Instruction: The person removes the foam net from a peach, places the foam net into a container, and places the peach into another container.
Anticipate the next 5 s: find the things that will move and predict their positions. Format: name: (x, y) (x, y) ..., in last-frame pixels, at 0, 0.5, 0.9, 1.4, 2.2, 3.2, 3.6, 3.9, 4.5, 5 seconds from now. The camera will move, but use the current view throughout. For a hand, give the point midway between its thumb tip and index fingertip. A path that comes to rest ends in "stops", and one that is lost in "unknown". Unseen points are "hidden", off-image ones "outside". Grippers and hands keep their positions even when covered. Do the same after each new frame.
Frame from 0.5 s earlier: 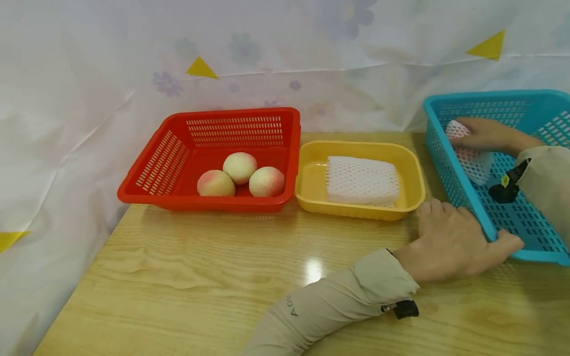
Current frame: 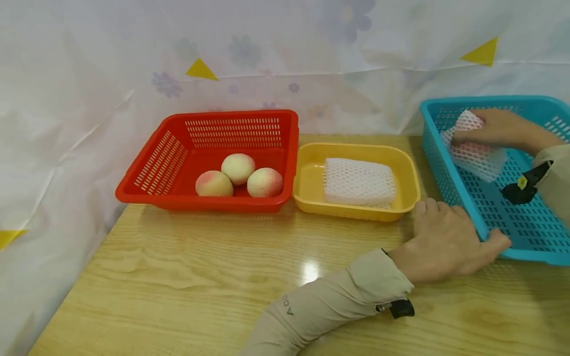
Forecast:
pink and yellow peach: (470, 136) (482, 134) (476, 138) (423, 186) (361, 263) (374, 263) (373, 262) (371, 261) (367, 259) (359, 256)
white foam net: (472, 145) (484, 142) (475, 144) (420, 187) (354, 263) (375, 264) (375, 262) (376, 263) (374, 261) (373, 260)
left hand: (476, 233) (459, 218) (411, 191) (356, 208) (325, 250) (346, 257) (356, 253) (368, 257) (364, 256) (357, 254)
right hand: (462, 127) (475, 120) (461, 132) (404, 186) (348, 260) (384, 263) (381, 258) (377, 252) (384, 248) (387, 250)

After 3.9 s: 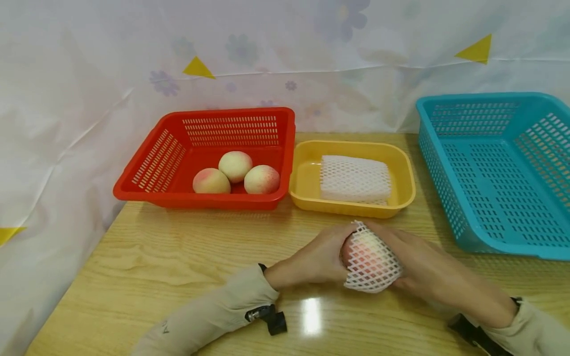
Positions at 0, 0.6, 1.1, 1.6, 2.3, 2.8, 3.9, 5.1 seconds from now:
pink and yellow peach: (366, 256) (362, 254) (355, 252) (347, 247) (340, 245) (332, 236) (221, 159) (174, 179)
white foam net: (371, 258) (369, 256) (368, 255) (369, 253) (359, 250) (363, 241) (347, 154) (347, 174)
left hand: (363, 252) (360, 252) (353, 249) (348, 246) (346, 245) (342, 237) (228, 156) (182, 174)
right hand: (372, 248) (378, 244) (382, 246) (389, 245) (358, 239) (360, 230) (365, 150) (341, 171)

